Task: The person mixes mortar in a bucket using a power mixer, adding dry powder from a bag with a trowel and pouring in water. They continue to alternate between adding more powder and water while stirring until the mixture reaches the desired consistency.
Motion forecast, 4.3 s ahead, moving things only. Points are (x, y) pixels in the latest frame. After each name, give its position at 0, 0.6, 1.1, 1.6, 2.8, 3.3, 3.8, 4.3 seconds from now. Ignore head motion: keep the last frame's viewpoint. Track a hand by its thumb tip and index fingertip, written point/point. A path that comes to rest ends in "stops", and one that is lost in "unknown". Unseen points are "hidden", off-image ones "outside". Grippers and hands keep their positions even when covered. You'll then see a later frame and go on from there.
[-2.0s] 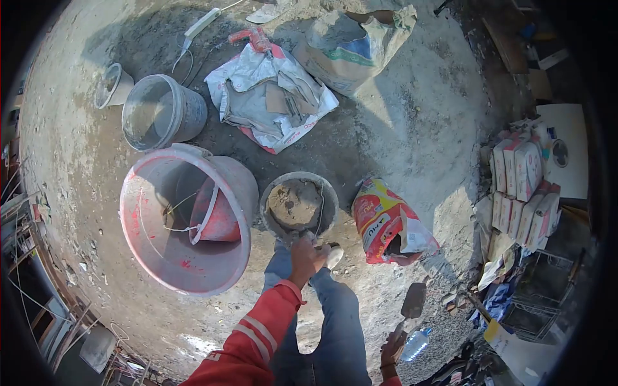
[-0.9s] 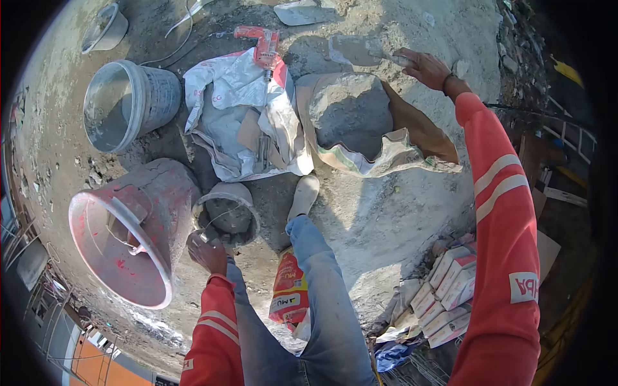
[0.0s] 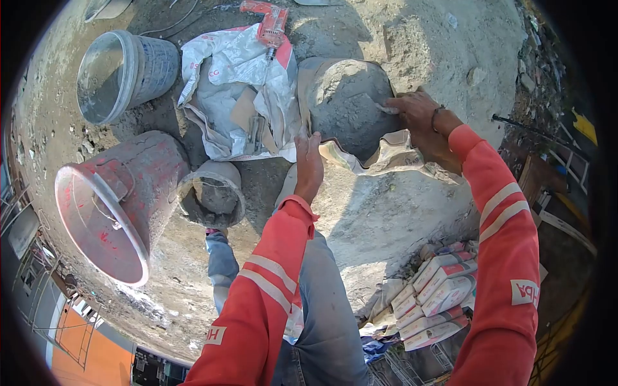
trowel with wooden handle: (375, 104) (372, 125) (340, 117) (205, 233) (387, 63) (364, 114) (373, 119) (383, 114)
left hand: (314, 134)/(307, 129) (297, 159)/(291, 147) (225, 256)/(212, 246) (185, 287)/(176, 281) (307, 152)/(297, 136) (318, 152)/(305, 130) (304, 163)/(290, 142) (250, 231)/(234, 214)
right hand: (405, 117)/(387, 103) (421, 120)/(403, 113) (417, 128)/(392, 103) (228, 250)/(226, 236) (426, 65)/(418, 57) (393, 116)/(393, 114) (416, 125)/(402, 115) (446, 128)/(429, 109)

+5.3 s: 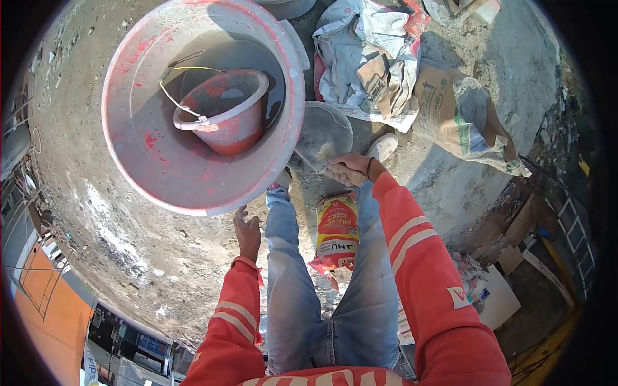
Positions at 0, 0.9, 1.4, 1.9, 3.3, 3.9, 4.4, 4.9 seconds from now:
trowel with wooden handle: (319, 154) (479, 70) (486, 86) (477, 90) (468, 117) (486, 118) (497, 132) (322, 145)
left hand: (255, 217)/(244, 205) (447, 129)/(439, 116) (455, 123)/(445, 105) (455, 122)/(444, 105) (463, 124)/(451, 99) (448, 141)/(436, 113) (365, 178)/(351, 155) (206, 142)/(184, 120)
right hand: (330, 157)/(330, 169) (503, 93)/(501, 85) (510, 102)/(506, 94) (499, 108)/(496, 103) (488, 126)/(482, 117) (515, 130)/(510, 122) (530, 148)/(525, 136) (344, 174)/(347, 174)

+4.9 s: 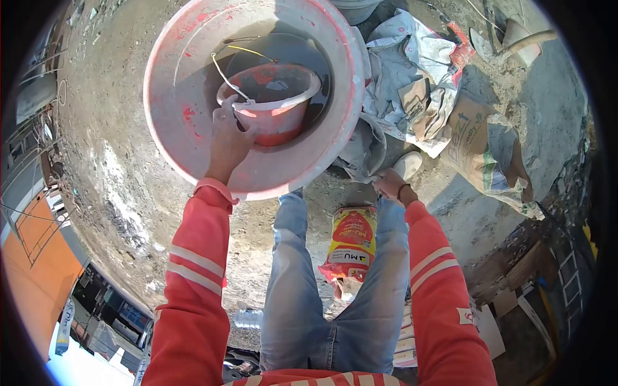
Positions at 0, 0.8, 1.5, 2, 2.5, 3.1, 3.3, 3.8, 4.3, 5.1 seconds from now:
trowel with wooden handle: (357, 154) (507, 153) (501, 158) stops
small red bucket with yellow handle: (269, 101) (271, 95) (258, 73) (217, 124) (430, 230) (365, 204) (364, 202) (365, 199) (367, 199) (401, 195)
left hand: (253, 126)/(234, 99) (245, 91)/(241, 95) (241, 86)/(232, 85) (123, 281)/(100, 214) (387, 251)/(381, 230) (325, 201)/(317, 194) (324, 197)/(316, 191) (323, 191)/(320, 190) (327, 192)/(323, 192) (358, 199)/(357, 186)
right hand: (374, 186)/(376, 187) (516, 181)/(519, 170) (392, 235)/(397, 223) (443, 233)/(420, 201) (474, 274)/(475, 267) (393, 233)/(393, 232) (390, 226)/(390, 221) (389, 222)/(389, 221) (391, 223)/(392, 222) (427, 231)/(425, 232)

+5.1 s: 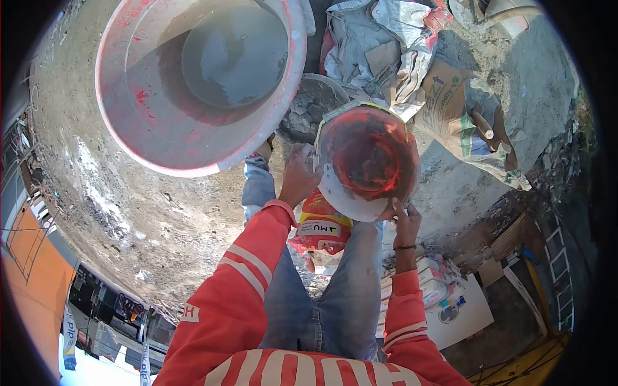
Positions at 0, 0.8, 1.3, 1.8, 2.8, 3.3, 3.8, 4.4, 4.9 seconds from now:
small grey mortar bucket: (311, 106) (347, 114) (338, 114) (287, 147) (72, 247) hidden hidden hidden hidden
small red bucket with yellow handle: (367, 160) (411, 165) (422, 173) (417, 171) stops
left hand: (317, 166)/(315, 153) (315, 105)/(310, 89) (335, 155)/(323, 158) (291, 181)/(282, 170) (69, 262)/(72, 271) unknown
right hand: (397, 200)/(395, 200) (434, 186)/(434, 186) (435, 199)/(442, 191) (375, 272)/(366, 266) (108, 165)/(117, 166) unknown

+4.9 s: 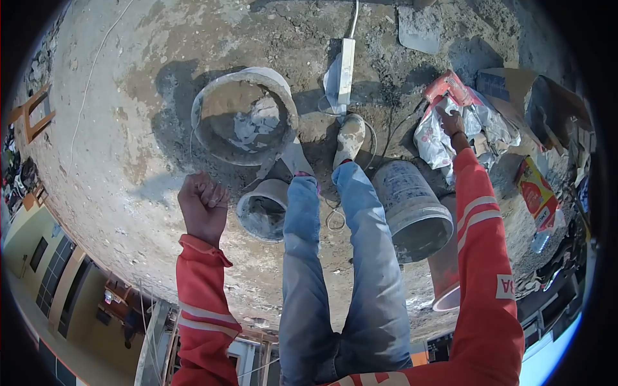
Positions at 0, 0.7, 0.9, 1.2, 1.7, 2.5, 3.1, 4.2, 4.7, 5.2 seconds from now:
small grey mortar bucket: (244, 118) (260, 93) (260, 92) (265, 92) (378, 101) (431, 111) stops
red power mixer drill: (450, 89) (453, 90) (461, 100) (509, 194) (485, 312) (502, 227) (484, 168) (490, 200) (498, 186) (502, 182)
left hand: (198, 171)/(198, 190) (216, 99)/(215, 112) (218, 92)/(218, 106) (239, 81)/(232, 95) (420, 96)/(415, 119) (470, 137)/(443, 131) (485, 140)/(483, 153) (490, 170)/(487, 181) (500, 156)/(496, 164) (509, 166)/(495, 172)
right hand: (435, 106)/(450, 111) (437, 89)/(456, 95) (451, 105)/(464, 112) (495, 211)/(507, 208) (459, 351)/(459, 348) (484, 274)/(486, 255) (481, 196)/(477, 193) (484, 229)/(485, 226) (496, 208)/(493, 208) (496, 191)/(491, 191)

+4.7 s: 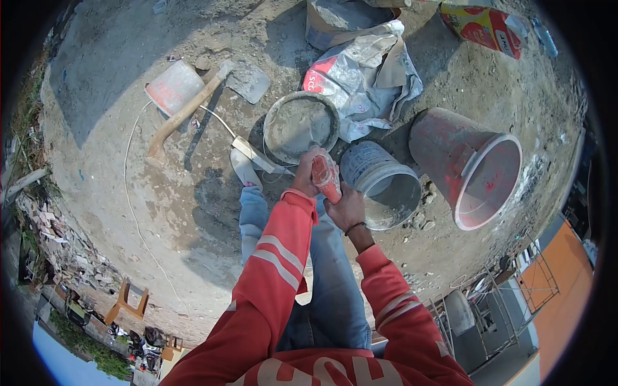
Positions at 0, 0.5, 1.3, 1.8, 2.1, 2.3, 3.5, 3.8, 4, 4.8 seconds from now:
red power mixer drill: (325, 176) (319, 177) (295, 188) (292, 189) (291, 189) (293, 189) (296, 189) (297, 190) (297, 190) (283, 191)
left hand: (318, 146)/(324, 152) (318, 155)/(324, 162) (299, 212)/(291, 201) (295, 216)/(290, 209) (295, 218)/(289, 211) (298, 219)/(295, 213) (299, 217)/(294, 200) (300, 222)/(296, 206) (300, 218)/(291, 200) (293, 215)/(293, 205)
right hand: (329, 198)/(337, 191) (306, 200)/(313, 195) (289, 148)/(289, 148) (288, 146)/(292, 149) (300, 138)/(297, 149) (296, 139)/(296, 150) (306, 134)/(303, 150) (298, 137)/(302, 152) (296, 137)/(299, 150) (284, 137)/(288, 147)

